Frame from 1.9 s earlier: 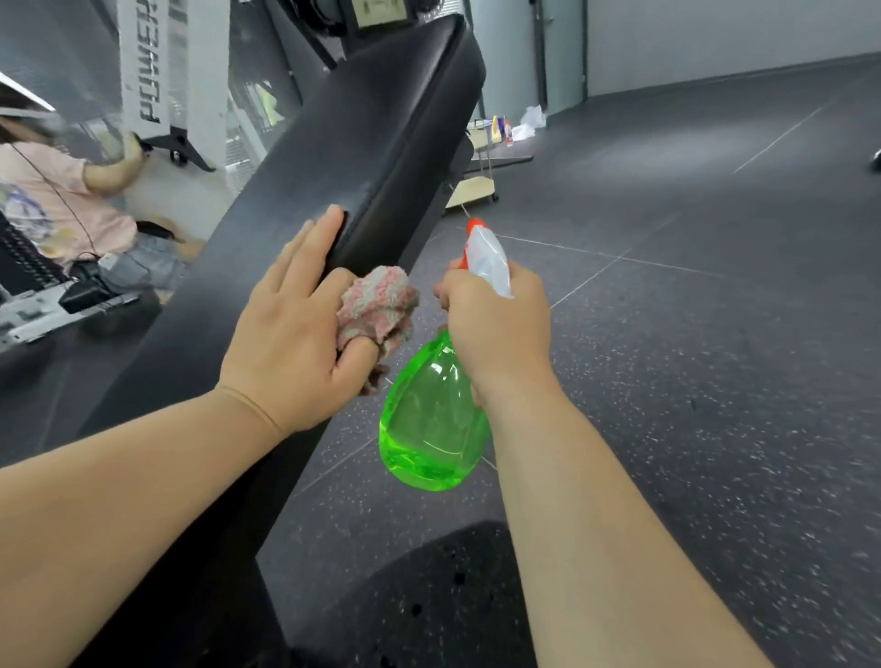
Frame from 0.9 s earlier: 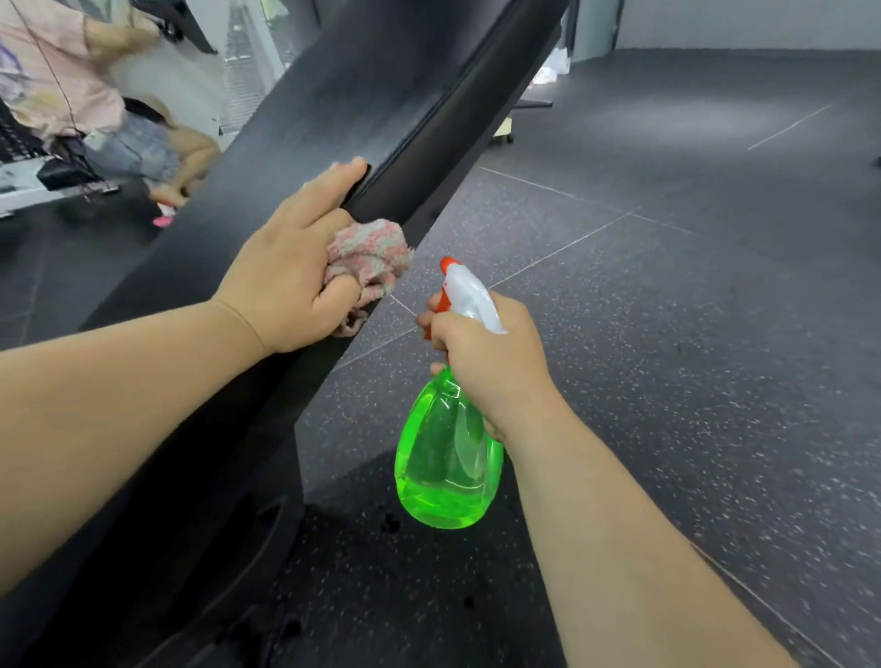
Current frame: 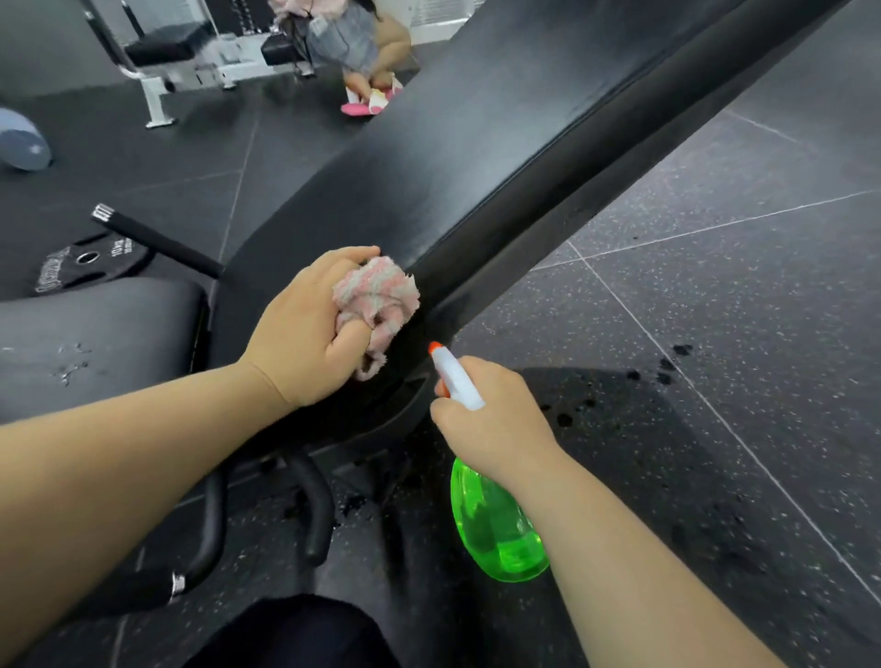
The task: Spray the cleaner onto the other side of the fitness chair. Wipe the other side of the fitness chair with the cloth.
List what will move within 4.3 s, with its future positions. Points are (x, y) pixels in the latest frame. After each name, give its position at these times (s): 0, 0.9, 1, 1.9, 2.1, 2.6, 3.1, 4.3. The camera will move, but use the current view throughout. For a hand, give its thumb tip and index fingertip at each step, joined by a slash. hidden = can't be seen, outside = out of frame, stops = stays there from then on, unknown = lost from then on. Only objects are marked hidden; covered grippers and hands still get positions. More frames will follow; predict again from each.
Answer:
green spray bottle: (491, 503) (417, 560) (422, 570) (507, 524) hidden hidden hidden hidden
pink and grey striped cloth: (376, 303) (384, 461) (408, 487) outside outside outside outside outside
left hand: (353, 311)/(378, 272) (362, 460)/(364, 430) (389, 492)/(396, 458) (852, 26)/outside outside outside outside outside
right hand: (441, 401)/(445, 401) (408, 513)/(433, 482) (410, 529)/(434, 495) outside outside outside outside outside

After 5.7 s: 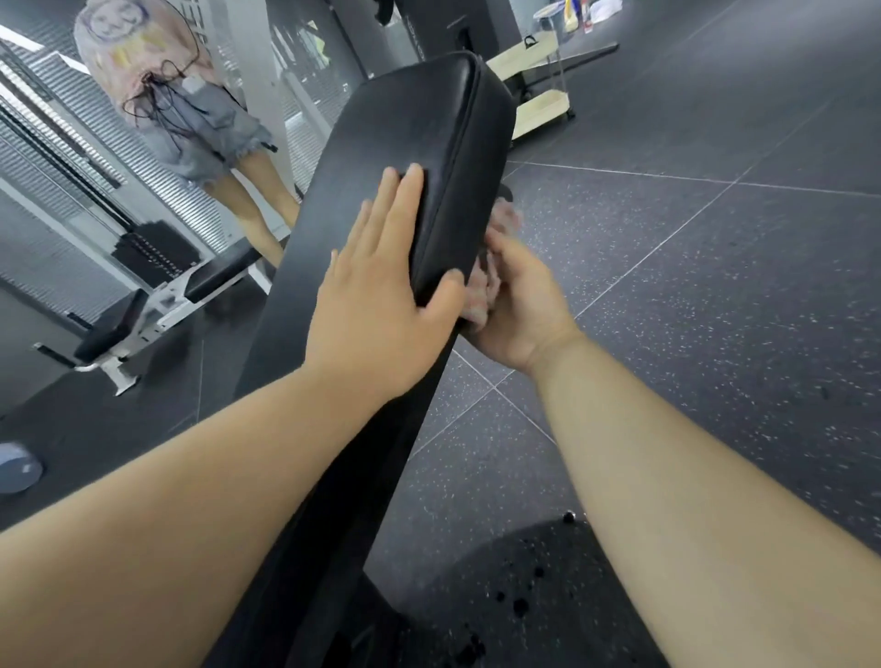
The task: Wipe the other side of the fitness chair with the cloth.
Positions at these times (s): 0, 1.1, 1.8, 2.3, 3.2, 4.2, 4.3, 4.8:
pink and grey striped cloth: (490, 262) (470, 313) (469, 296) (430, 389) (409, 439) (354, 558) (337, 589) (340, 584)
left hand: (451, 260)/(415, 155) (411, 339)/(376, 245) (404, 336)/(370, 255) (359, 446)/(326, 367) (332, 484)/(313, 405) (283, 572)/(258, 498) (282, 570)/(255, 499) (257, 622)/(239, 550)
right hand: (472, 233)/(465, 236) (452, 280)/(445, 276) (440, 285)/(415, 282) (415, 360)/(398, 370) (381, 414)/(371, 425) (333, 552)/(318, 533) (326, 576)/(313, 574) (333, 578)/(363, 530)

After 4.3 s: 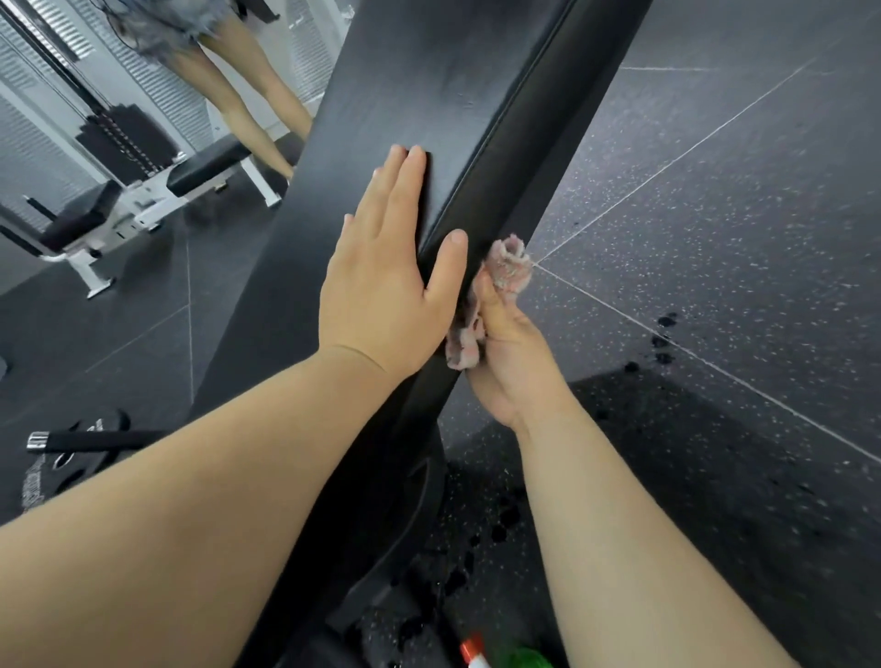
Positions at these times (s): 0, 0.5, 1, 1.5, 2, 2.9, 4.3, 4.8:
pink and grey striped cloth: (489, 292) (487, 294) (504, 241) (449, 403) (389, 465) (464, 440) (434, 434) (508, 513)
left hand: (447, 228)/(408, 145) (405, 301)/(378, 221) (403, 302)/(382, 220) (359, 378)/(334, 305) (322, 378)/(302, 328) (317, 421)/(298, 353) (321, 429)/(297, 368) (505, 533)/(507, 527)
right hand: (477, 274)/(455, 278) (479, 286)/(529, 216) (498, 260)/(507, 207) (464, 409)/(475, 356) (384, 502)/(375, 451) (467, 453)/(453, 431) (400, 433)/(402, 434) (521, 563)/(476, 511)

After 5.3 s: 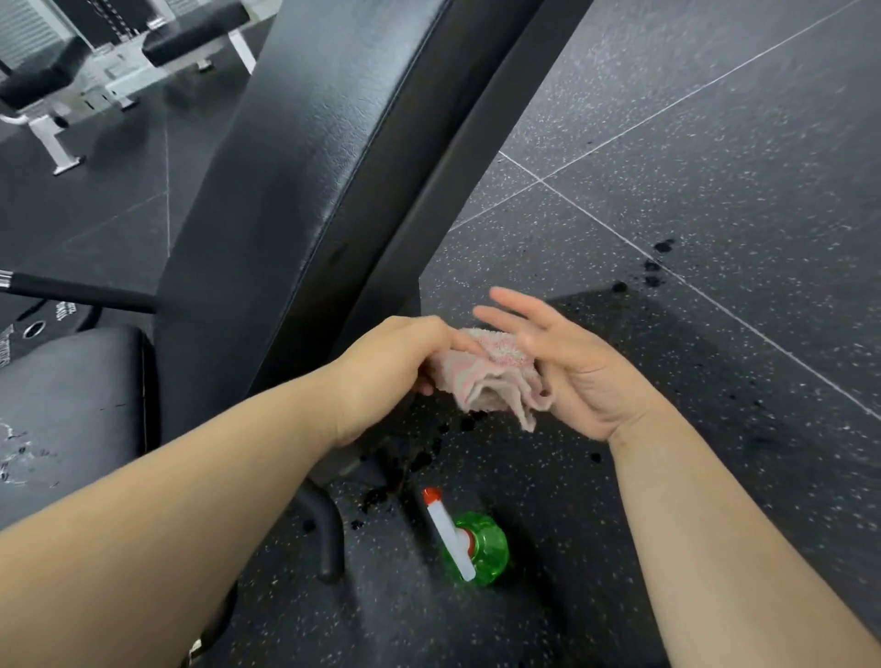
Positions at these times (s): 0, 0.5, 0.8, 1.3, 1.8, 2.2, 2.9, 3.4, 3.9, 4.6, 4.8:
pink and grey striped cloth: (491, 376) (424, 301) (407, 290) (348, 384) (349, 382) (391, 316) (324, 423) (327, 409) (358, 377) outside outside
left hand: (461, 349)/(489, 363) (318, 249)/(292, 186) (315, 245)/(291, 178) (275, 268)/(263, 215) (246, 325)/(238, 268) (221, 379)/(202, 333) (201, 403)/(188, 357) (209, 387)/(197, 340) (379, 163)/(345, 83) outside outside
right hand: (506, 344)/(478, 310) (435, 263)/(417, 287) (397, 285)/(390, 276) (327, 394)/(325, 380) (329, 395)/(316, 379) (368, 325)/(359, 304) (311, 438)/(300, 432) (317, 426)/(303, 427) (346, 383)/(337, 383) outside (564, 4)/outside

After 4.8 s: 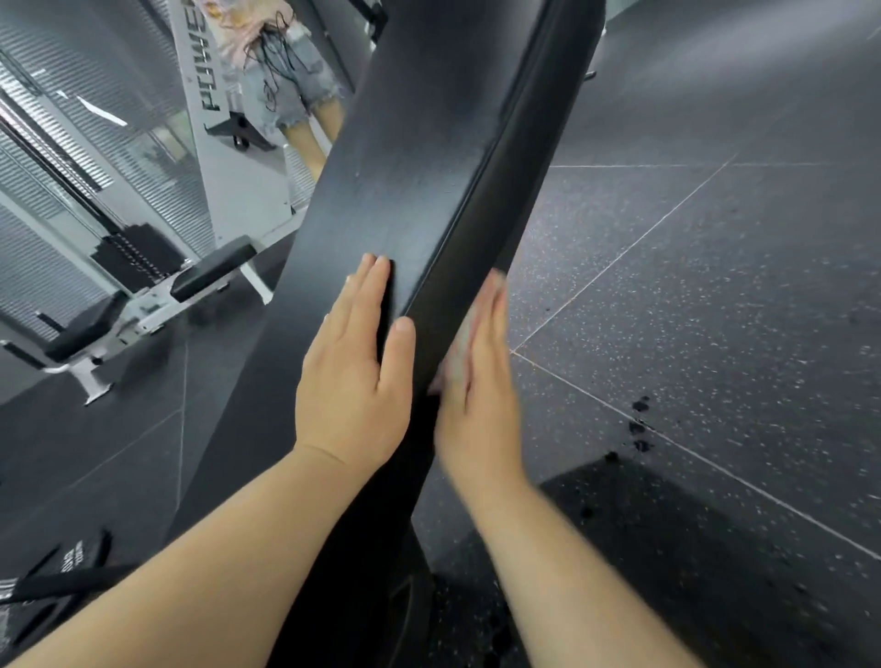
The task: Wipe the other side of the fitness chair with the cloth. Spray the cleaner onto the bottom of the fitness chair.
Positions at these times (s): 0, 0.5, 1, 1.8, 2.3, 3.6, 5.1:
pink and grey striped cloth: (465, 337) (440, 395) (442, 444) outside outside hidden outside
left hand: (399, 316)/(380, 250) (396, 314)/(379, 249) (391, 401)/(378, 325) outside outside unknown
right hand: (459, 352)/(492, 283) (433, 418)/(460, 350) (419, 456)/(409, 429) outside outside unknown

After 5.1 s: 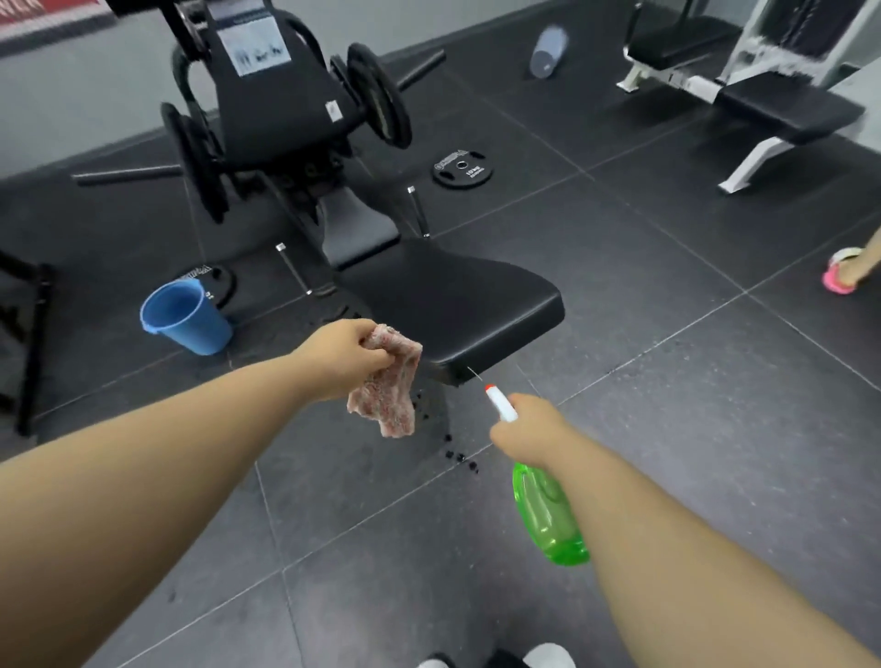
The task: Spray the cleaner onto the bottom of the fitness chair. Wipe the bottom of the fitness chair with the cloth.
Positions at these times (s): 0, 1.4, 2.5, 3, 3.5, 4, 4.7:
green spray bottle: (542, 493) (679, 477) (559, 439) (529, 477) (529, 472) (529, 472) hidden
pink and grey striped cloth: (388, 380) (555, 492) (500, 429) (496, 476) (504, 464) (509, 397) (573, 287)
left hand: (386, 355)/(387, 355) (544, 472)/(542, 468) (496, 422)/(487, 422) (490, 470)/(484, 475) (492, 462)/(494, 454) (495, 395)/(500, 386) (542, 293)/(520, 289)
right hand: (505, 427)/(508, 427) (607, 438)/(614, 433) (517, 410)/(513, 394) (510, 468)/(504, 435) (520, 476)/(509, 448) (507, 390)/(495, 392) (566, 286)/(563, 285)

